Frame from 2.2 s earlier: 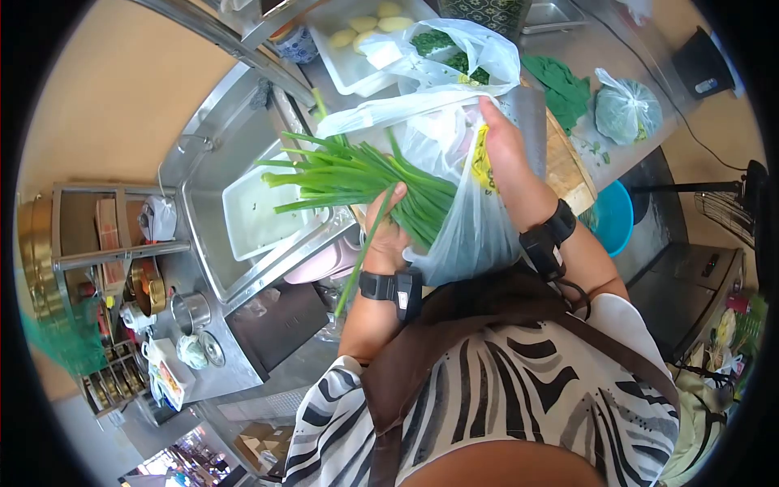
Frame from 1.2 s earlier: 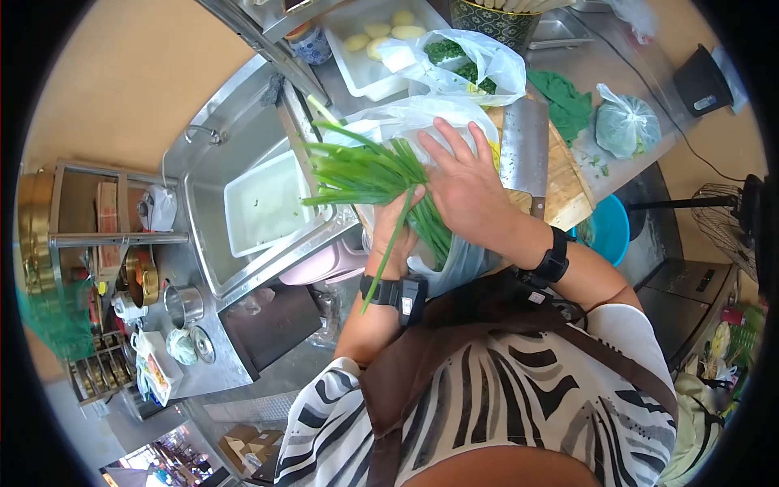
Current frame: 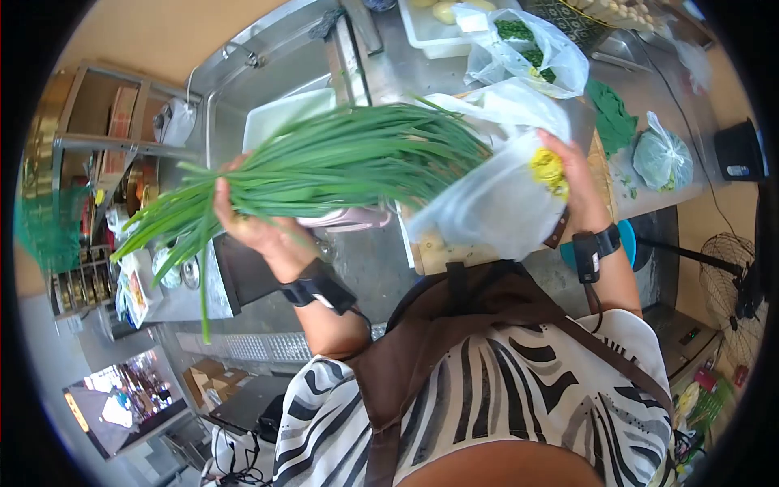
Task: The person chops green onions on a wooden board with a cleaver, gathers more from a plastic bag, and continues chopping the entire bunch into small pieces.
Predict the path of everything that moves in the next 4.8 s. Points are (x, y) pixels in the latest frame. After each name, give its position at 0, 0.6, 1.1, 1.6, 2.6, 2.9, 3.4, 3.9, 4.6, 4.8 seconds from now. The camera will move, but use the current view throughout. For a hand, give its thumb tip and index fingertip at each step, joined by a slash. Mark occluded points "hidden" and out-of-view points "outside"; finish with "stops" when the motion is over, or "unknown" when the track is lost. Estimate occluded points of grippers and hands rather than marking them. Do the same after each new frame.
bunch of green onions: (319, 168) (274, 350) (303, 439) (328, 471) outside (485, 430) (463, 459) (491, 475) (468, 103) (449, 136)
white plastic bag with yellow label: (499, 177) (492, 165) (385, 213) (357, 352) (405, 421) (420, 399) (419, 395) hidden hidden hidden
left hand: (219, 185)/(228, 167) (218, 408)/(214, 391) (277, 457)/(273, 447) (322, 471)/(318, 466) outside/(464, 485) outside (493, 466)/(492, 460) (490, 482)/(508, 469) (479, 109)/(463, 85) (491, 165)/(496, 118)
right hand: (541, 136)/(530, 132) (518, 119)/(508, 114) (383, 162)/(376, 161) (366, 349)/(367, 340) (407, 421)/(402, 419) (423, 392)/(420, 396) (421, 388)/(424, 392) (415, 384)/(419, 383) (489, 347)/(496, 345) (515, 321)/(518, 319)

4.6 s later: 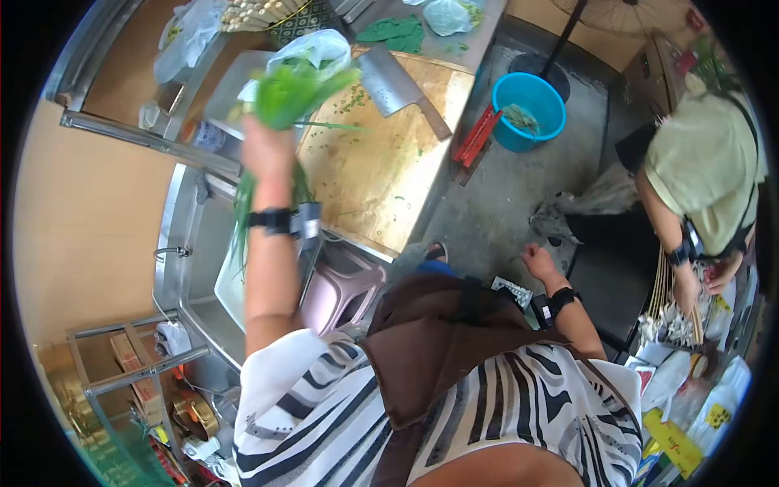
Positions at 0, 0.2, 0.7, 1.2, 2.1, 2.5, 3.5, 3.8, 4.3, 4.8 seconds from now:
bunch of green onions: (278, 128) (308, 152) (306, 124) (328, 112) (286, 131) (316, 120) (310, 102) (304, 109) (297, 123) (297, 123)
cleaver with wooden handle: (397, 88) (397, 88) (375, 69) (397, 44) (401, 57) stops
left hand: (285, 123)/(265, 124) (357, 147)/(327, 122) (358, 156)/(320, 110) (378, 145)/(337, 113) (352, 122)/(312, 106) (342, 115)/(329, 118) (349, 126)/(324, 117) (350, 130)/(317, 119) (290, 144)/(291, 148) (206, 234)/(199, 237)
right hand: (523, 255)/(527, 248) (502, 210)/(505, 207) (423, 117)/(423, 93) (450, 72)/(447, 68) (452, 79)/(446, 66) (439, 84)/(434, 69) (356, 85)/(346, 82) (371, 88)/(360, 88) outside (334, 114)/(323, 112)

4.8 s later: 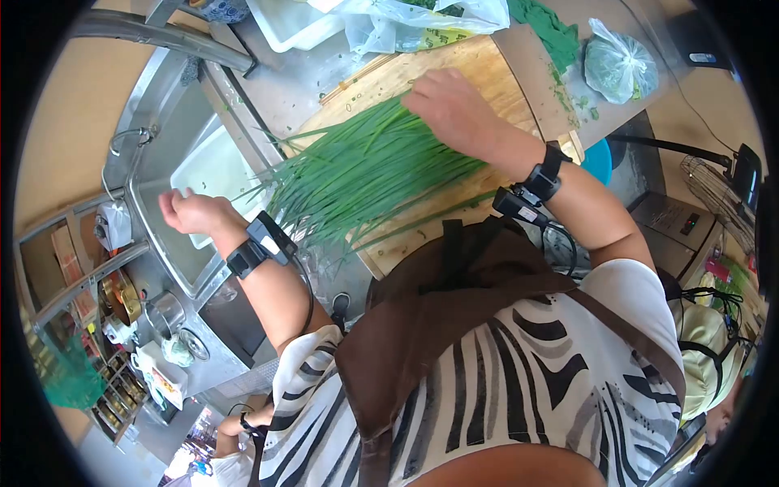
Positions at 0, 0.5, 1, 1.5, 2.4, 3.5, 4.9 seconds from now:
bunch of green onions: (371, 168) (426, 156) (402, 145) (408, 153) (402, 157) (349, 193) (358, 175)
cleaver with wooden handle: (538, 91) (538, 91) (538, 91) (538, 91) (500, 118) (523, 105) (500, 89)
left hand: (175, 185)/(165, 180) (442, 133)/(416, 74) (460, 144)/(426, 97) (456, 169)/(443, 101) (471, 169)/(446, 96) (462, 160)/(426, 110) (453, 157)/(424, 104)
right hand: (424, 112)/(411, 101) (477, 220)/(482, 221) (430, 151)/(424, 149) (524, 163)/(527, 153) (539, 188)/(536, 172) (564, 167)/(560, 147) (531, 113)/(523, 103)

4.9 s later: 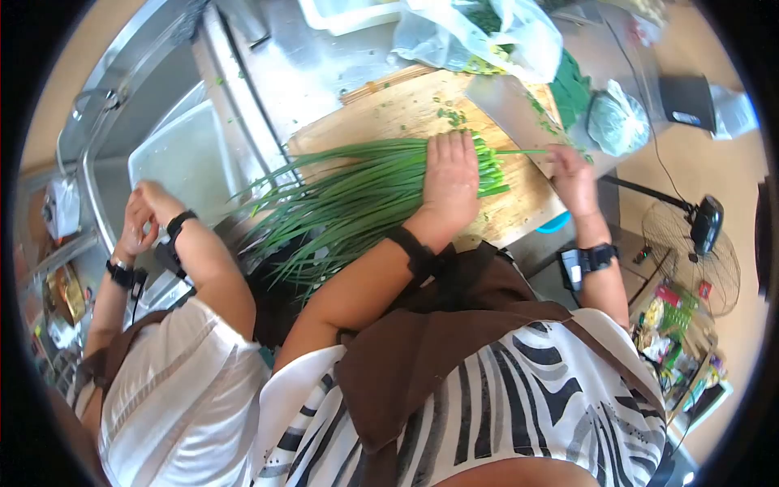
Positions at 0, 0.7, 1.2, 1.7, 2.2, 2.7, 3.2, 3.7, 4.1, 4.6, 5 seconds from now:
bunch of green onions: (380, 192) (365, 202) (372, 193) (410, 197) (422, 200) (426, 192) (425, 192) (420, 192) stops
cleaver with wooden handle: (517, 119) (517, 119) (517, 119) (517, 119) (517, 119) (517, 119) (517, 119) (517, 119) (516, 127) (530, 132) (502, 169)
left hand: (475, 188)/(463, 131) (476, 186)/(469, 137) (489, 204)/(478, 144) (477, 149)/(459, 137) (474, 178)/(454, 156) (480, 182)/(467, 174) (481, 181)/(468, 174) (485, 190)/(480, 184) (486, 188)/(481, 187) (483, 187)/(479, 184) (487, 183)/(484, 174)
right hand: (554, 160)/(548, 149) (491, 111)/(483, 96) (467, 129)/(455, 116) (493, 234)/(493, 236) (465, 203)/(463, 199) (467, 178)/(461, 181) (472, 185)/(467, 201) (479, 205)/(478, 208) (558, 192)/(563, 171) (574, 202)/(574, 177) (565, 237)/(560, 215)

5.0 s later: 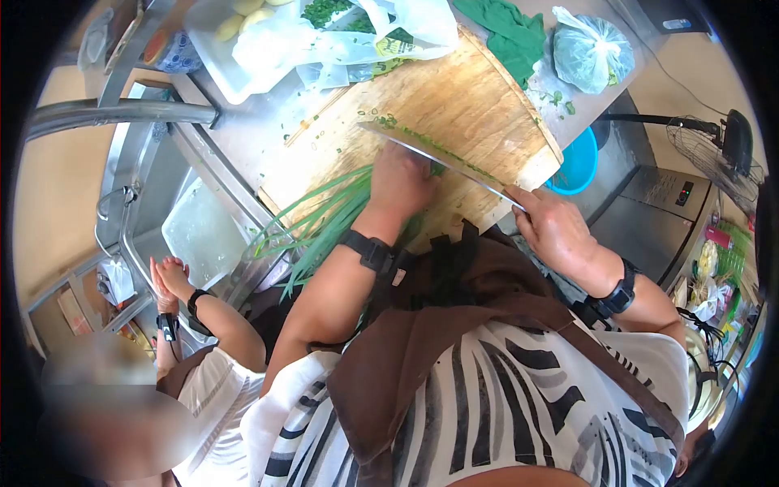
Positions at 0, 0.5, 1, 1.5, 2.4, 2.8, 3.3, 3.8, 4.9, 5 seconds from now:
cleaver with wooden handle: (441, 158) (411, 139) (425, 150) (445, 163) (398, 139) (443, 165) (431, 148) (401, 130) (435, 161) (397, 140)
left hand: (432, 177)/(421, 170) (425, 179)/(418, 179) stops
right hand: (522, 215)/(511, 191) (488, 186)/(483, 169) (499, 199)/(490, 180) (524, 216)/(516, 196) (476, 178)/(472, 167) (526, 220)/(527, 214) (501, 197)/(502, 189) (473, 175)/(480, 177) (504, 206)/(510, 206) (475, 184)/(482, 184)

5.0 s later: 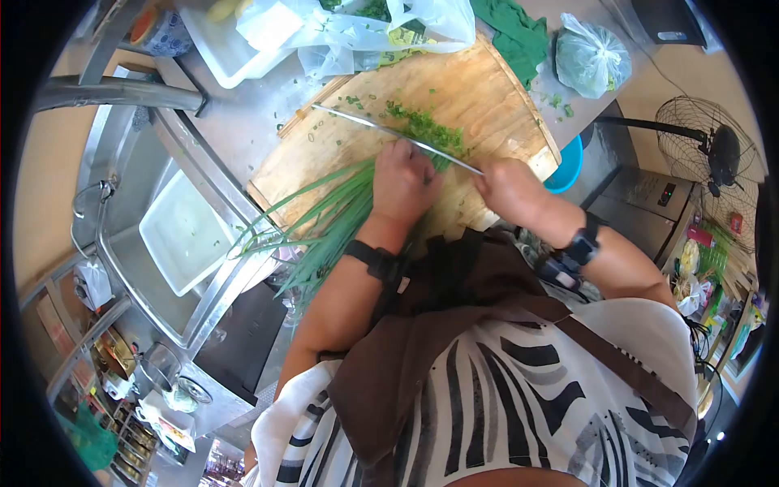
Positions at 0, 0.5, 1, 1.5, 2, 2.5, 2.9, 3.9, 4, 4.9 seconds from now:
bunch of green onions: (353, 205) (348, 206) (350, 209) (347, 209) (346, 211) (345, 216) (346, 214) (345, 216) (344, 217) (383, 216)
cleaver with wooden handle: (399, 134) (461, 169) (440, 146) (400, 123) (415, 142) (448, 159) (414, 134) (447, 156) (441, 154) (488, 116)
left hand: (437, 176)/(426, 177) (434, 178)/(425, 179) (436, 180)/(424, 179) (435, 177)/(425, 176) (433, 180)/(424, 181) (433, 181)/(424, 181) (431, 180)/(423, 180) (433, 183)/(424, 182) (433, 182)/(423, 179) (399, 147)/(392, 142)
right hand: (482, 182)/(489, 182) (527, 217)/(533, 216) (517, 200)/(524, 201) (472, 174)/(479, 173) (490, 192)/(499, 193) (524, 216)/(531, 219) (485, 182)/(494, 185) (520, 213)/(530, 216) (516, 211)/(525, 215) (513, 161)/(514, 174)

